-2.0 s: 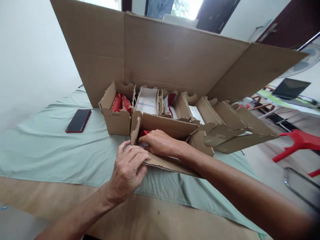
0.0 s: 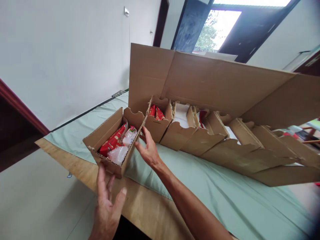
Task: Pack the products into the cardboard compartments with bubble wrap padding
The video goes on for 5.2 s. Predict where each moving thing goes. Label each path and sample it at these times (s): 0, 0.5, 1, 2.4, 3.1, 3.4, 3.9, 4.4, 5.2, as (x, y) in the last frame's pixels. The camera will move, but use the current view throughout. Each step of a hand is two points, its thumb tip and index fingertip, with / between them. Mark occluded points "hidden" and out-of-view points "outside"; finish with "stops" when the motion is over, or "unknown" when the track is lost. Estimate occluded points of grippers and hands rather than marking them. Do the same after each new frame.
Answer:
cardboard box with red packets: (116, 143) (125, 136) (124, 135) (137, 117) (132, 119) stops
large bubble wrap sheet: hidden hidden hidden hidden hidden (308, 160) (308, 160) (262, 174) (184, 197)
bubble wrap piece: (118, 155) (126, 145) (128, 140) hidden hidden hidden hidden hidden hidden
left hand: (120, 183)/(101, 164) (135, 170)/(118, 153) (134, 156)/(102, 139) (137, 130)/(126, 115) (137, 180)/(137, 169) (173, 186)/(173, 175) (183, 185)/(181, 173) (184, 186)/(182, 175) (188, 187)/(175, 170)
right hand: (135, 142)/(140, 124) (140, 165)/(137, 150) (162, 126)/(161, 113) (165, 125)/(160, 125) (181, 201)/(176, 192) outside (315, 163)/(313, 171) unknown

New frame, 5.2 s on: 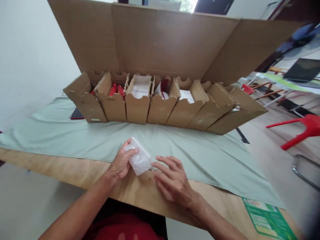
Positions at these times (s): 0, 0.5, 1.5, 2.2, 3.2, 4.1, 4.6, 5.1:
large bubble wrap sheet: (139, 157) (135, 162) (138, 153) (146, 145) (146, 141) (139, 165) stops
small bubble wrap piece: hidden hidden hidden hidden hidden hidden (223, 73) (146, 154)
left hand: (139, 147)/(136, 138) (125, 163)/(128, 140) (121, 148)/(121, 139) (122, 145)/(129, 141) (114, 137)/(115, 140) (134, 176)/(141, 157) (134, 175)/(142, 156) (133, 173)/(141, 158)
right hand: (158, 173)/(152, 174) (154, 152)/(149, 148) (167, 148)/(166, 147) (166, 143)/(162, 136) (179, 145)/(178, 145) unknown

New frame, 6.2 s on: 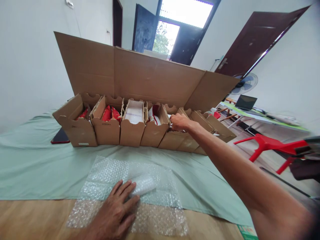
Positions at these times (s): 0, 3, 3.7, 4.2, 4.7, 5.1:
small bubble wrap piece: (170, 120) (193, 101) (144, 179) (144, 179) hidden hidden
small bubble wrap piece: hidden hidden hidden (177, 112) (140, 179) (140, 179)
left hand: (126, 209)/(139, 198) (128, 203)/(140, 197) (135, 200)/(145, 190) (131, 198)/(139, 179) (126, 191)/(138, 180) (124, 190)/(128, 170)
right hand: (166, 126)/(166, 122) (201, 91)/(198, 94) (157, 114)/(157, 113) (176, 114)/(175, 115) (139, 113)/(137, 113) (143, 104)/(143, 105)

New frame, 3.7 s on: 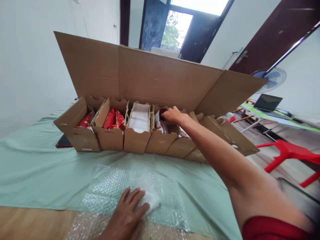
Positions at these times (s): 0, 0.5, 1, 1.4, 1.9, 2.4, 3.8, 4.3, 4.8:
small bubble wrap piece: hidden (187, 123) (143, 194) (143, 194) hidden hidden hidden hidden hidden
bubble wrap strip: (139, 117) (139, 117) (140, 118) (142, 114) (127, 168) stops
bubble wrap piece: hidden hidden hidden hidden hidden hidden hidden (149, 162) (157, 202)
left hand: (136, 215)/(147, 206) (131, 218)/(140, 200) (127, 207)/(140, 196) (124, 206)/(130, 186) (123, 217)/(134, 198) (125, 213)/(135, 197) (134, 212)/(134, 191) (122, 216)/(127, 195) (119, 219)/(127, 200)
right hand: (163, 120)/(163, 119) (187, 129)/(185, 128) (144, 121)/(142, 121) (148, 112)/(148, 114) (130, 174)/(128, 171) unknown

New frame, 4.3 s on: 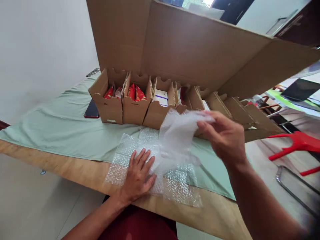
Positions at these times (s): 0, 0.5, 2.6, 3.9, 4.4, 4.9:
phone in red case: (92, 110) (92, 110) (89, 97) hidden hidden (85, 103)
bubble wrap piece: (179, 132) (176, 166) stops
left hand: (150, 172)/(155, 158) (149, 173)/(154, 161) (93, 103)/(87, 98) unknown
right hand: (197, 122)/(197, 123) (181, 180)/(180, 178) unknown

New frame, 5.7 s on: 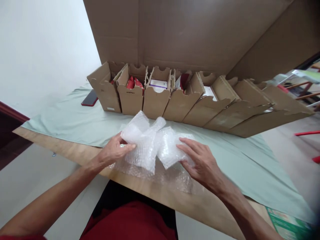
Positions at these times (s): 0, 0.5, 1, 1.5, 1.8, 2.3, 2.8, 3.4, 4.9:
large bubble wrap sheet: (150, 173) (150, 173) (150, 173) (150, 173) (149, 169) (150, 166) (127, 157) (58, 116) hidden
folded bubble wrap piece: (136, 130) (130, 133) (133, 141) hidden hidden hidden hidden hidden hidden
bubble wrap piece: (171, 147) (159, 150) (168, 140) (188, 167) (182, 170) (183, 170) hidden hidden hidden
left hand: (135, 145)/(134, 139) (134, 134)/(129, 127) (127, 140)/(131, 130) (116, 142)/(113, 141) (120, 142)/(116, 144) (130, 144)/(127, 145) (96, 144)/(99, 143) (40, 117)/(40, 115) unknown
right hand: (180, 158)/(176, 148) (161, 146)/(148, 139) (184, 144)/(184, 144) (204, 153)/(204, 156) (188, 159)/(190, 152) (185, 158)/(190, 156) unknown

